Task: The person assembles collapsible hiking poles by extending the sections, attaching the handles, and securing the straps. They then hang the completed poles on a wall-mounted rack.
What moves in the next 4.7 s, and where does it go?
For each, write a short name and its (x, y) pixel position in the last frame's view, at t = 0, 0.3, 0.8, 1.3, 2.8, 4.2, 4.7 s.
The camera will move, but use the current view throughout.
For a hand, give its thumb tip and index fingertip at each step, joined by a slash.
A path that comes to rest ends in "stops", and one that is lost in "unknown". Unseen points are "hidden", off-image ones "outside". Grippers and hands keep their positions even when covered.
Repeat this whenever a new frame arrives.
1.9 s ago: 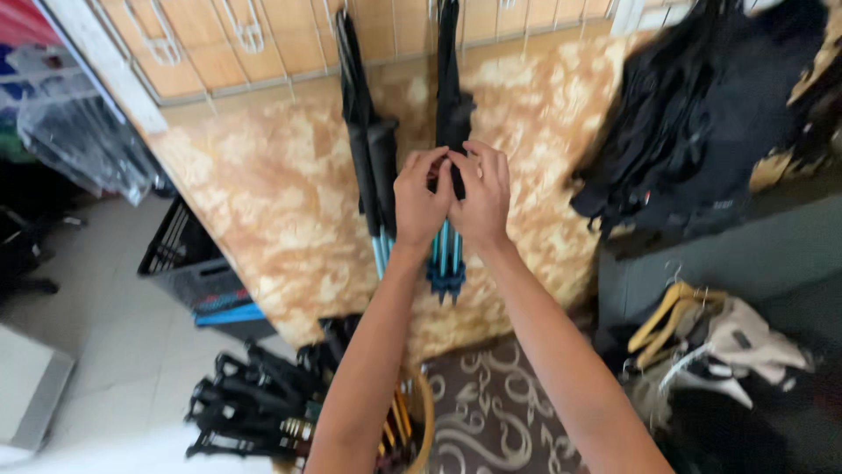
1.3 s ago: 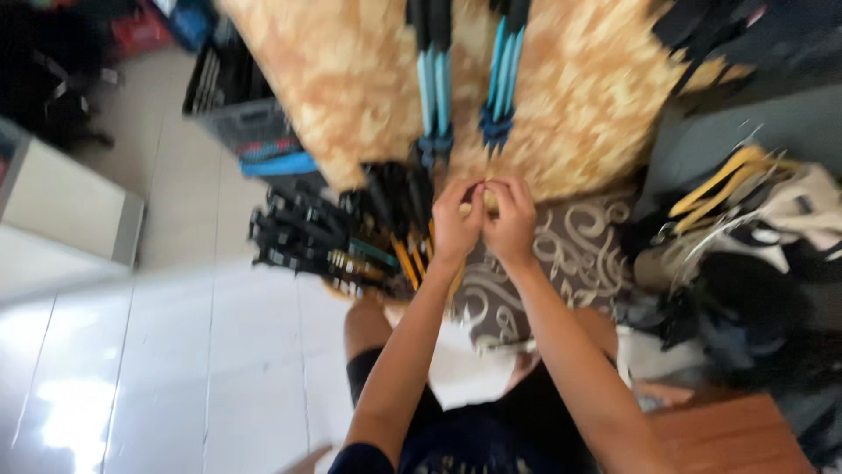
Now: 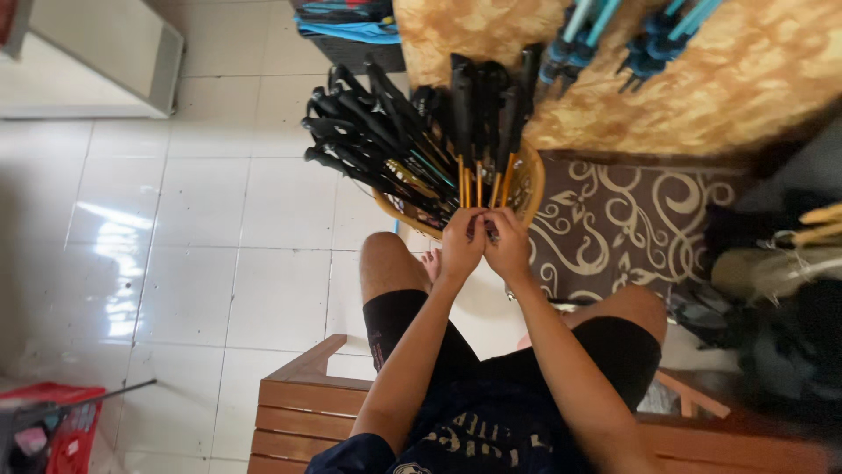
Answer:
blue trekking pole with black grip and strap: (429, 169) (429, 169) (429, 169) (416, 159) (420, 155) (466, 160) (524, 86)
left hand: (481, 215)/(487, 210) (457, 204)/(462, 198) (424, 170)/(424, 163) (417, 150)/(401, 144) (412, 147)/(412, 148) (472, 183)/(472, 171) (544, 180)/(544, 159)
right hand: (477, 219)/(480, 218) (453, 207)/(455, 208) (427, 175)/(426, 171) (419, 159)/(416, 151) (417, 164)/(419, 161) (459, 141)/(454, 138) (545, 198)/(542, 176)

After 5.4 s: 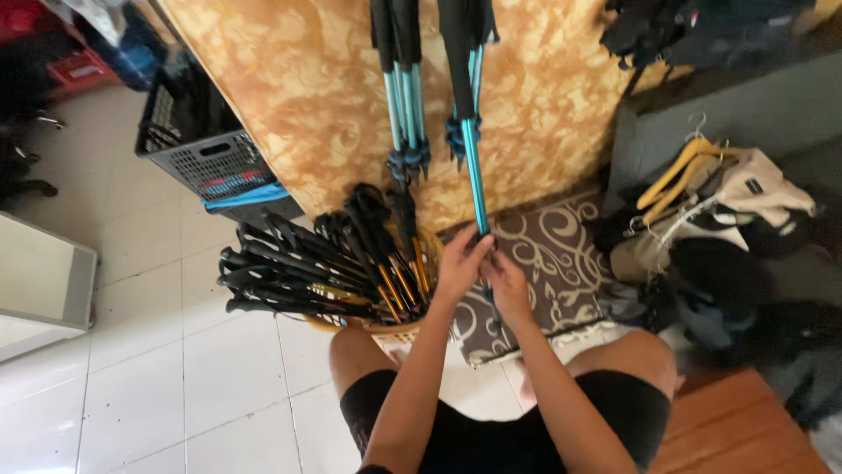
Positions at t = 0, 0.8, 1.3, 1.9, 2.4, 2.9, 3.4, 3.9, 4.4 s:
blue trekking pole with black grip and strap: (474, 171) (489, 157) (500, 152) (499, 153) (495, 169) (498, 178) (442, 184) (453, 291) (467, 313)
left hand: (492, 238)/(489, 221) (504, 239)/(500, 212) (505, 240)/(499, 214) (502, 240)/(497, 214) (503, 229)/(506, 225) (505, 235)/(506, 230) (495, 232)/(489, 229) (508, 250)/(506, 242) (512, 247)/(517, 252)
right hand: (484, 260)/(481, 248) (499, 257)/(510, 233) (491, 258)/(506, 228) (487, 260)/(502, 224) (487, 264)/(497, 233) (497, 256)/(501, 246) (506, 247)/(503, 227) (507, 242)/(501, 240) (523, 221)/(546, 208)

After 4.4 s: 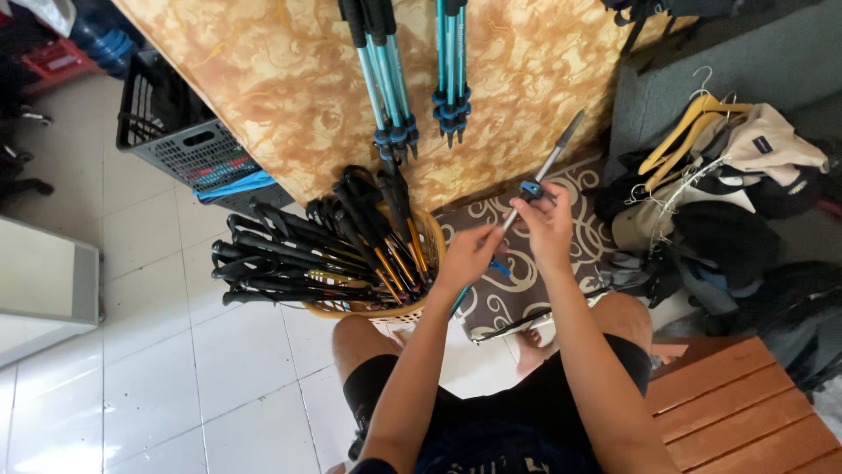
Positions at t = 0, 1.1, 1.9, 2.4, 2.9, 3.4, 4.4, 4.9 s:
blue trekking pole with black grip and strap: (460, 298) (435, 329) (457, 318) (455, 321) (446, 327) (424, 330) (437, 303) (448, 303)
left hand: (504, 229)/(510, 233) (500, 225)/(496, 221) (502, 248)/(508, 233) (505, 250)/(509, 234) (494, 244)/(502, 251) (483, 239)/(494, 242) (486, 250)/(489, 255) (482, 248)/(491, 247)
right hand: (516, 200)/(540, 185) (501, 210)/(497, 209) (551, 175)/(547, 168) (543, 162)/(556, 172) (510, 211)/(515, 212) (503, 213)/(502, 206) (505, 222)/(513, 205) (506, 235)/(509, 206)

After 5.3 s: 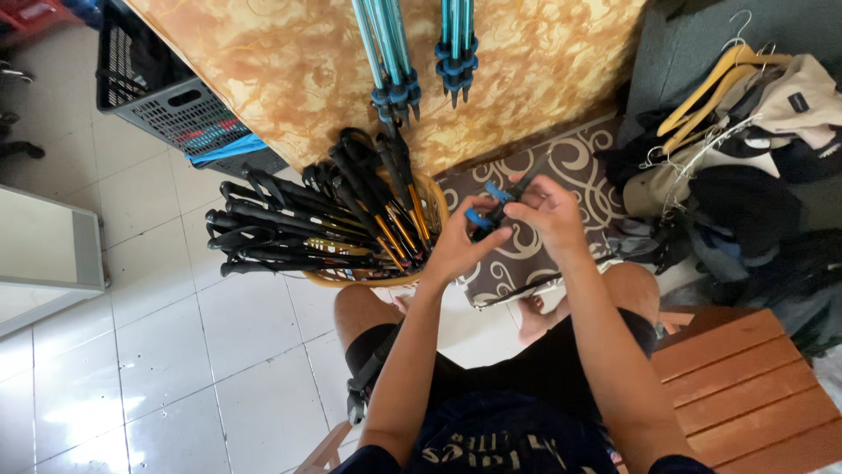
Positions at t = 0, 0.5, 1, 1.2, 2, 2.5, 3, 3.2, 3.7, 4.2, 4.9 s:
blue trekking pole with black grip and strap: (433, 280) (430, 272) (429, 274) (429, 274) (431, 279) (452, 230) (456, 168) (464, 178) (490, 218) (497, 250) (490, 254)
left hand: (507, 229)/(494, 202) (500, 213)/(490, 196) (500, 215)/(491, 197) (499, 214)/(490, 200) (501, 214)/(490, 203) (498, 178)/(493, 178) (484, 124)/(479, 119) (491, 124)/(485, 120) (521, 141)/(509, 136) (542, 171)/(528, 158) (539, 181)/(533, 159)
right hand: (504, 209)/(514, 178) (509, 207)/(517, 195) (514, 204)/(513, 201) (513, 204)/(513, 205) (512, 210)/(518, 200) (514, 180)/(513, 176) (498, 119)/(497, 115) (507, 115)/(504, 114) (542, 129)/(544, 121) (559, 158)/(560, 150) (542, 159)/(550, 126)

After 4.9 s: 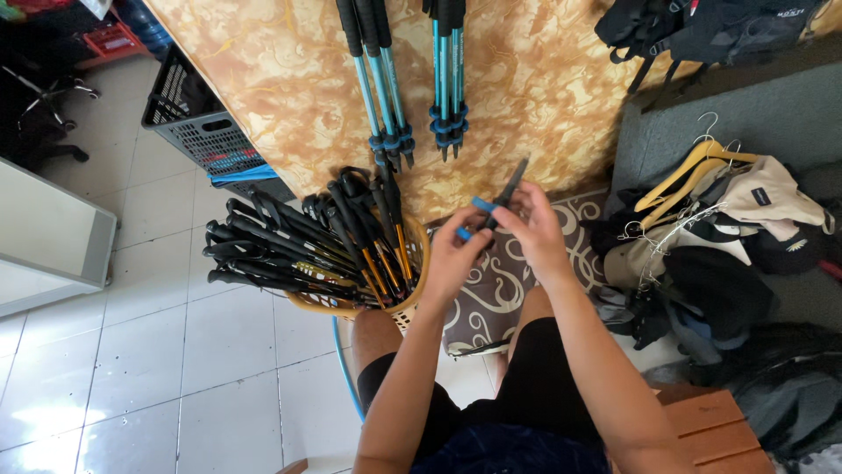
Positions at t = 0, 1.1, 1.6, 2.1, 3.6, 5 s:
blue trekking pole with black grip and strap: (442, 290) (439, 295) (438, 294) (439, 289) (451, 306) (452, 298)
left hand: (491, 229)/(487, 210) (485, 237)/(483, 237) (479, 255)/(476, 240) (479, 248)/(477, 231) (491, 262)/(485, 252) (493, 263)/(488, 259)
right hand: (495, 211)/(506, 184) (488, 217)/(488, 206) (488, 214)/(494, 208) (490, 245)/(493, 236) (475, 236)/(516, 207) (484, 243)/(501, 232)

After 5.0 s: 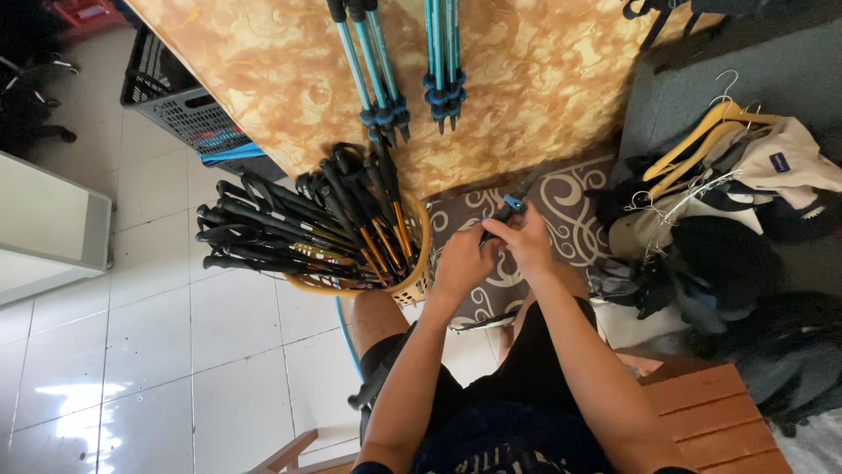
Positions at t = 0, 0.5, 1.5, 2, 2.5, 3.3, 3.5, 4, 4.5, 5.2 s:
blue trekking pole with black grip and strap: (450, 279) (460, 295) (410, 211) (456, 233) (443, 222) (460, 248) (461, 251) (468, 244) (467, 254) (482, 236)
left hand: (493, 243)/(487, 239) (501, 251)/(495, 251) (408, 184)/(406, 178) (470, 211)/(453, 201) (444, 182)/(427, 162) (463, 204)/(472, 178) (440, 184)/(438, 149) (453, 173)/(452, 163) (460, 159)/(460, 150) (482, 158)/(469, 128)
right hand: (482, 222)/(500, 209) (495, 226)/(512, 216) (465, 242)/(466, 262) (488, 151)/(486, 126) (477, 215)/(499, 210) (462, 138)/(462, 118) (462, 138)/(465, 118) (485, 127)/(479, 107) (484, 164)/(481, 114) (471, 161)/(472, 123)

